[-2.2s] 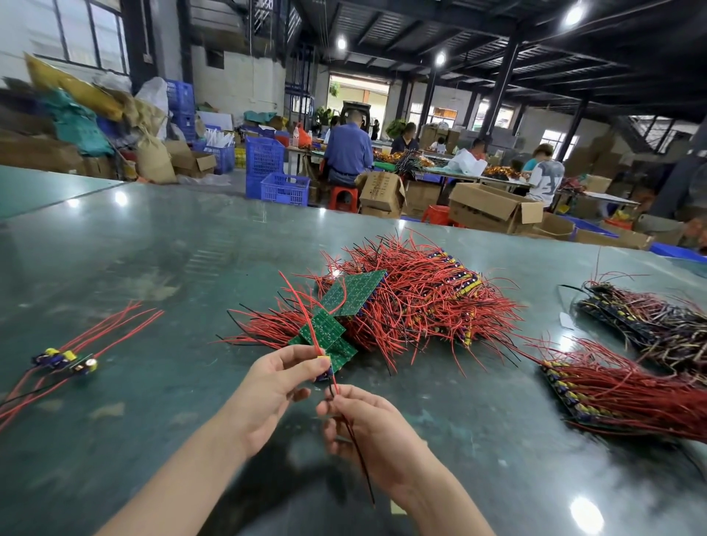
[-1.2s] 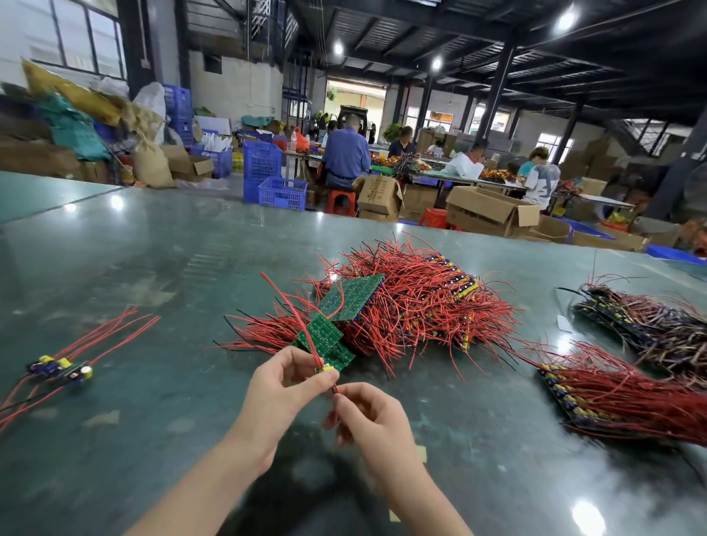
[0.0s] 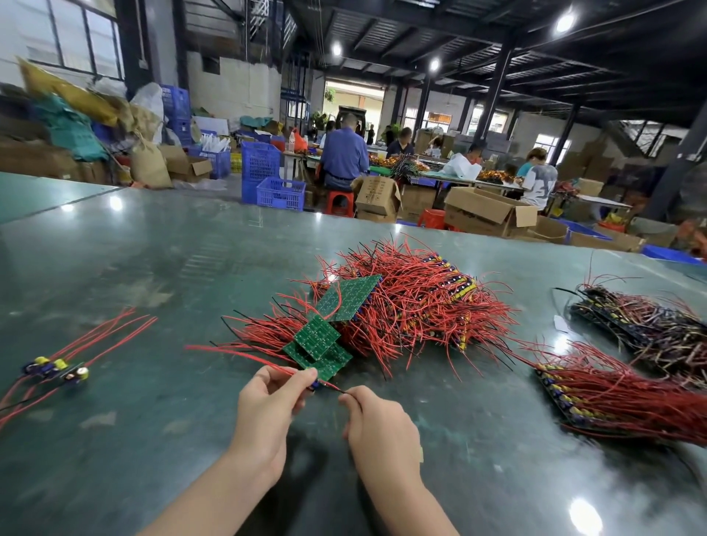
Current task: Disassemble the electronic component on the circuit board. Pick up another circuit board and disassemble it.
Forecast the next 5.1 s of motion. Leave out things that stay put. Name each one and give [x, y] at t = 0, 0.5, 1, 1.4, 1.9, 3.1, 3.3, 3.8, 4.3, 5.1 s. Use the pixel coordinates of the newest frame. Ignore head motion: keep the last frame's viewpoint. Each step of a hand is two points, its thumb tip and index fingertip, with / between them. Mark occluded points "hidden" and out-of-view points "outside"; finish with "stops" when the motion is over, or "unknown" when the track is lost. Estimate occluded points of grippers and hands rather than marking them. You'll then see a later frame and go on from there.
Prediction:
small electronic module with red and black wires: [313, 382] [289, 366] [327, 386] [299, 363] [255, 351] hidden hidden hidden hidden hidden
small green circuit board with wires: [317, 337] [317, 337] [317, 337] [317, 337] [317, 337] [317, 337] [317, 337] [327, 331] [355, 376] [343, 382]
left hand: [313, 371]/[300, 372] [291, 356]/[280, 355] [329, 378]/[336, 370] [301, 354]/[304, 348] [260, 340]/[255, 338] [195, 358]/[190, 344] [294, 337]/[284, 325] [325, 326]/[309, 323] [350, 385]/[339, 375] [306, 353]/[238, 355]
right hand: [346, 388]/[343, 392] [342, 396]/[332, 388] [322, 400]/[317, 426] [320, 408]/[310, 429] [307, 416]/[307, 435] [319, 405]/[306, 413] [322, 404]/[311, 414] [342, 389]/[321, 410] [364, 373]/[353, 369] [351, 383]/[349, 368]

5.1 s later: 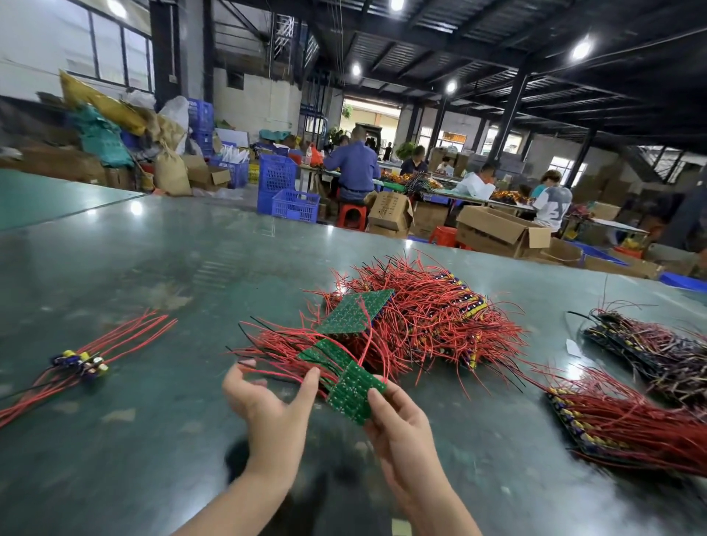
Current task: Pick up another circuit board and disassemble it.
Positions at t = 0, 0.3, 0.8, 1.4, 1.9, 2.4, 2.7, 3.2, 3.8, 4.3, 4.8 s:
small green circuit board with wires: [356, 392] [365, 390] [357, 387] [355, 389] [356, 400] [350, 404] [349, 405] [350, 398] [350, 409] stops
left hand: [320, 362]/[255, 360] [329, 373]/[283, 333] [344, 396]/[345, 386] [342, 394]/[337, 379] [349, 407]/[350, 388] [344, 409]/[347, 391] [346, 412]/[348, 393] [345, 402]/[346, 387] [342, 415]/[351, 401] [342, 417]/[352, 400] [341, 417]/[343, 401]
right hand: [363, 395]/[361, 379] [372, 391]/[372, 378] [359, 404]/[364, 389] [360, 396]/[364, 381] [359, 402]/[353, 402] [355, 408]/[356, 413] [355, 409]/[354, 413] [357, 401]/[347, 397] [356, 409]/[359, 430] [355, 413]/[361, 434] [349, 413]/[344, 420]

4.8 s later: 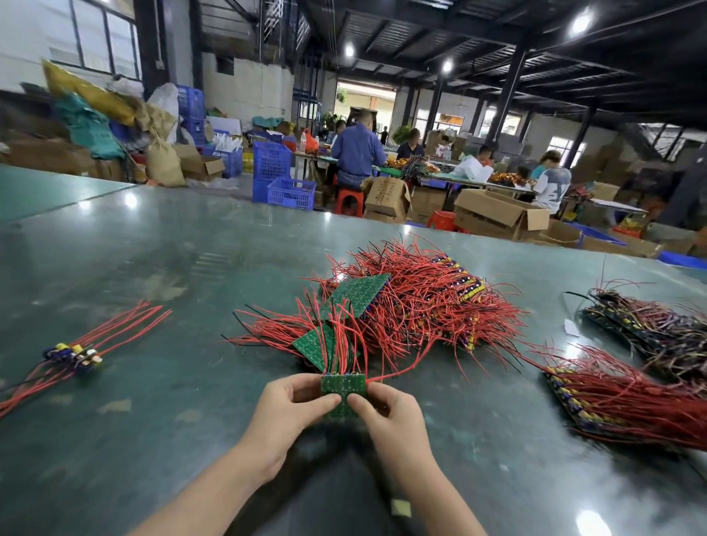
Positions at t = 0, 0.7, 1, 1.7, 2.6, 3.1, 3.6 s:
small green circuit board with wires: [344, 393] [343, 399] [343, 399] [340, 395] [346, 402] [345, 399] [376, 381]
left hand: [339, 402]/[341, 385] [338, 407]/[339, 391] [338, 406]/[338, 389] [337, 406]/[339, 388] [341, 409]/[342, 391] [345, 406]/[342, 389] [320, 326]/[308, 323]
right hand: [347, 397]/[342, 404] [348, 401]/[361, 421] [349, 402]/[349, 421] [349, 401]/[343, 405] [346, 402]/[354, 418] [343, 403]/[357, 414] [365, 378]/[373, 388]

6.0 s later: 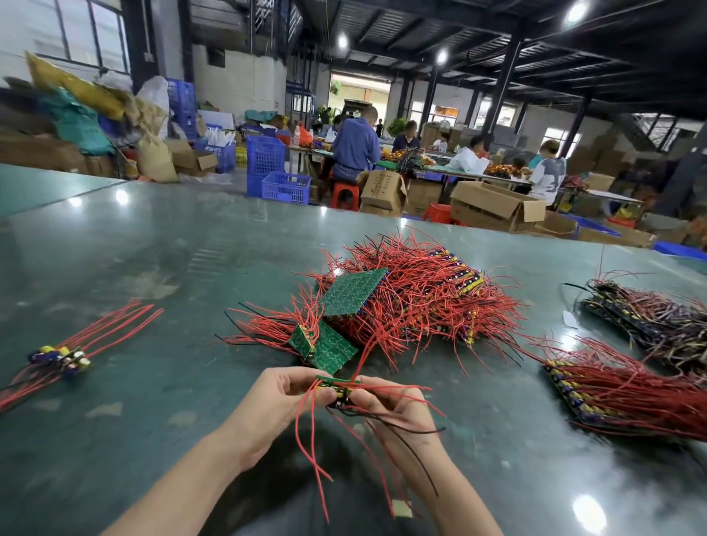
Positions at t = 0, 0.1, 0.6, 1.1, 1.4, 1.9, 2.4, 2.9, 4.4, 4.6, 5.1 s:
small green circuit board with wires: [341, 391] [340, 393] [321, 383] [309, 417] stops
small electronic module with red and black wires: hidden hidden [363, 372] [381, 364] [380, 366] [353, 392] [347, 397] [338, 397] [312, 369] [328, 381] [330, 394]
left hand: [337, 397]/[341, 387] [345, 393]/[342, 382] [321, 383]/[323, 358] [257, 336]/[255, 304] [336, 378]/[345, 366] [357, 409]/[353, 389] [361, 406]/[352, 404] [355, 398]/[359, 404] [328, 356]/[327, 352] [331, 367]/[333, 360] [344, 378]/[335, 378]
right hand: [302, 404]/[294, 398] [340, 403]/[330, 395] [359, 377]/[363, 369] [388, 361]/[382, 345] [383, 363]/[379, 352] [350, 385]/[347, 382] [346, 394]/[346, 393] [360, 378]/[360, 390] [356, 377]/[342, 377] [340, 382]/[328, 402] [321, 409]/[320, 415]

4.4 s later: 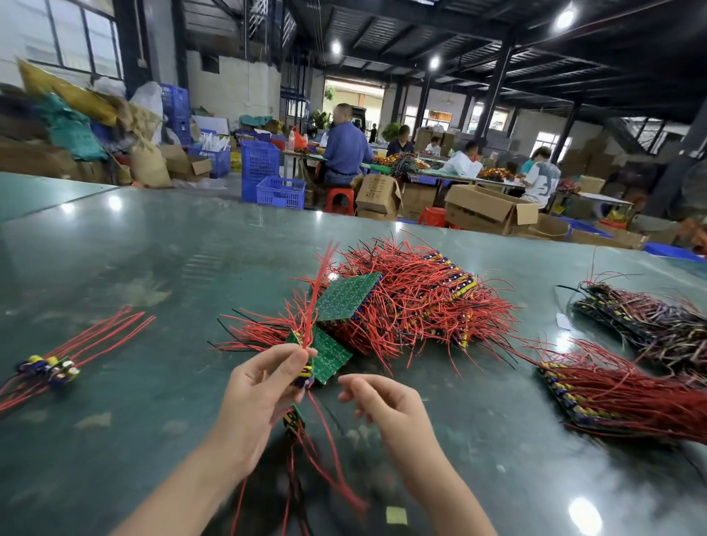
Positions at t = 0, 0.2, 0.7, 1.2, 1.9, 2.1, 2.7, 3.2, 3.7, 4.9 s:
small electronic module with red and black wires: [304, 376] [320, 387] [323, 400] [315, 395] [324, 389] [327, 390] [328, 387] [321, 386] [304, 375] [277, 370]
left hand: [319, 363]/[319, 358] [323, 373]/[325, 366] [337, 384]/[328, 385] [321, 369]/[316, 379] [335, 398]/[328, 381] [332, 397]/[330, 381] [332, 388]/[324, 380] [330, 383]/[321, 375] [320, 376]/[307, 363] [292, 370]/[279, 363]
right hand: [349, 383]/[335, 382] [333, 388]/[321, 409] [314, 416]/[312, 422] [322, 419]/[314, 410] [330, 397]/[324, 400] [340, 398]/[331, 403] [346, 389]/[339, 396] [349, 389]/[338, 392] [353, 388]/[341, 386] [351, 390]/[357, 397]

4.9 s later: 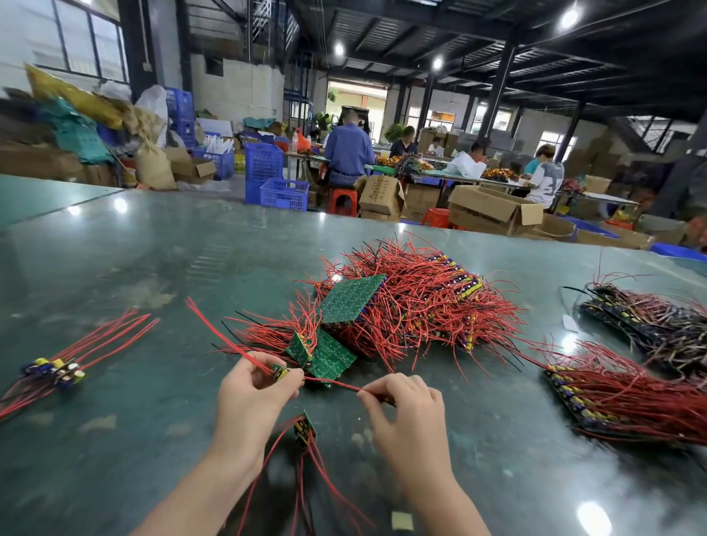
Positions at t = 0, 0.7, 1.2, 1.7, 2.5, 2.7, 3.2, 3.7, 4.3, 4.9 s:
small electronic module with red and black wires: [282, 374] [276, 370] [273, 364] [285, 360] [335, 391] [334, 394] [316, 376] [285, 354] [270, 351] [263, 348]
left hand: [296, 374]/[283, 367] [291, 368]/[279, 364] [287, 359]/[274, 356] [300, 362]/[282, 352] [344, 406]/[338, 385] [342, 406]/[337, 386] [317, 379]/[313, 366] [295, 355]/[287, 347] [269, 344]/[270, 340] [263, 336]/[266, 335]
right hand: [356, 394]/[362, 401] [373, 387]/[380, 396] [377, 381]/[383, 390] [400, 374]/[398, 353] [343, 400]/[338, 404] [343, 404]/[338, 407] [353, 394]/[351, 401] [372, 383]/[368, 387] [366, 389]/[368, 400] [404, 367]/[380, 382]

